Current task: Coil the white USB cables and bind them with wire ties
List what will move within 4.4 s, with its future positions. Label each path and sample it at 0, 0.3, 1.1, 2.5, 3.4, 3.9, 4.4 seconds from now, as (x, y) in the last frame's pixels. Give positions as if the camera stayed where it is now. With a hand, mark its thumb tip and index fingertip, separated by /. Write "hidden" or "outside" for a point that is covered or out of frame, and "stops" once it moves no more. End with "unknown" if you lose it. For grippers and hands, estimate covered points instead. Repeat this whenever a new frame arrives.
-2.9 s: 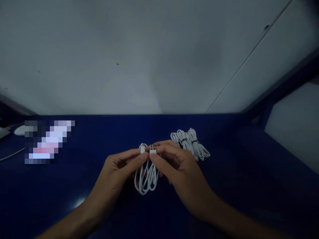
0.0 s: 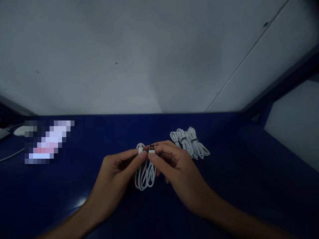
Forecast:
loosely coiled white USB cable: (146, 169) (146, 169) (146, 169) (144, 156) (145, 155) (145, 158) (146, 159)
left hand: (147, 158)/(155, 150) (147, 158)/(156, 150) (149, 158)/(158, 154) (132, 141)/(141, 139) (132, 143)/(144, 137) (137, 147)/(150, 144) (141, 148)/(153, 144)
right hand: (147, 153)/(144, 159) (148, 154)/(145, 160) (147, 152)/(147, 160) (156, 145)/(146, 142) (155, 145)/(151, 150) (151, 149)/(146, 144) (149, 151)/(147, 145)

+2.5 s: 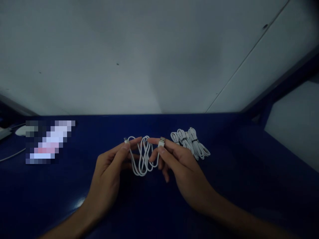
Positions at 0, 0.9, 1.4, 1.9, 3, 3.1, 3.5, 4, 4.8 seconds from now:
loosely coiled white USB cable: (144, 156) (145, 155) (145, 158) (146, 158) (149, 163) (148, 164) (147, 168) (150, 164) (149, 165)
left hand: (132, 140)/(141, 139) (132, 143)/(144, 136) (137, 146)/(150, 143) (141, 148)/(153, 144) (144, 155)/(156, 153) (144, 156)/(156, 154) (147, 155)/(159, 160) (143, 152)/(156, 151) (147, 149)/(162, 146)
right hand: (156, 145)/(145, 141) (154, 144)/(150, 150) (150, 149)/(146, 143) (149, 151)/(147, 144) (147, 155)/(147, 149) (147, 155)/(146, 149) (147, 155)/(144, 150) (151, 153)/(150, 149) (152, 151)/(154, 155)

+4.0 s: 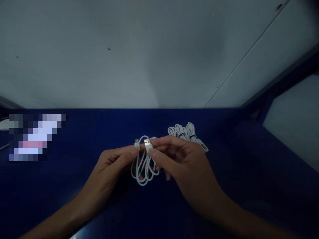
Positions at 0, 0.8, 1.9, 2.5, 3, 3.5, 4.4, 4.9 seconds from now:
left hand: (137, 149)/(152, 148) (142, 146)/(159, 142) (138, 146)/(153, 140) stops
right hand: (147, 151)/(145, 146) (147, 149)/(149, 153) (147, 148)/(149, 150) (146, 149)/(149, 151) (145, 149)/(148, 149) (147, 146)/(147, 147) (148, 146)/(148, 149) (144, 152)/(149, 151)

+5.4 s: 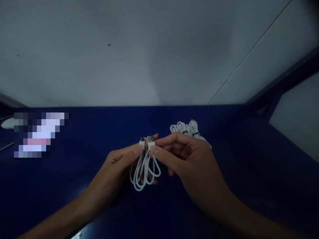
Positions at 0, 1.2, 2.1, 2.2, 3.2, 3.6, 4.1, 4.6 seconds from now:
loosely coiled white USB cable: (145, 164) (146, 165) (146, 162) (145, 162) (143, 160) (139, 158) (141, 160) (142, 163)
left hand: (144, 144)/(157, 140) (143, 145)/(161, 143) (142, 147)/(159, 142) (142, 145)/(158, 141) (140, 144)/(149, 142) (139, 141)/(147, 142) (143, 147)/(151, 144) (147, 154)/(154, 148)
right hand: (147, 154)/(151, 151) (147, 150)/(154, 151) (149, 153)/(152, 151) (149, 153)/(151, 149) (148, 151)/(149, 138) (145, 152)/(142, 145) (143, 154)/(146, 148) (144, 151)/(148, 152)

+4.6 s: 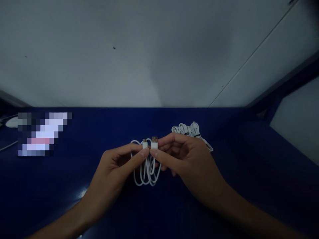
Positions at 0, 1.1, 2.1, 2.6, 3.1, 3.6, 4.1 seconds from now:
loosely coiled white USB cable: (147, 163) (147, 163) (144, 154) (142, 144) (147, 144) (148, 139) (146, 140)
left hand: (151, 154)/(157, 149) (147, 150)/(154, 152) (141, 140)/(146, 140) (122, 129)/(125, 141) (134, 137)/(141, 122) (126, 142)/(144, 126) (127, 141)/(147, 129)
right hand: (149, 151)/(152, 152) (148, 153)/(151, 150) (148, 145)/(149, 151) (168, 130)/(159, 135) (162, 131)/(159, 145) (161, 130)/(154, 135) (165, 122)/(154, 126)

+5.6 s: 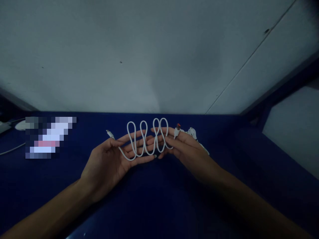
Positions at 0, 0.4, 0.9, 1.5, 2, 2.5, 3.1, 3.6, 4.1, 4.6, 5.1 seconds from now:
left hand: (128, 142)/(141, 131) (130, 142)/(145, 131) (125, 129)/(143, 128) (131, 130)/(146, 132) (132, 134)/(149, 136) (143, 140)/(150, 134) (142, 140)/(146, 130) (149, 149)/(148, 134) (149, 150)/(147, 134) (149, 147)/(146, 134) (149, 147)/(145, 133)

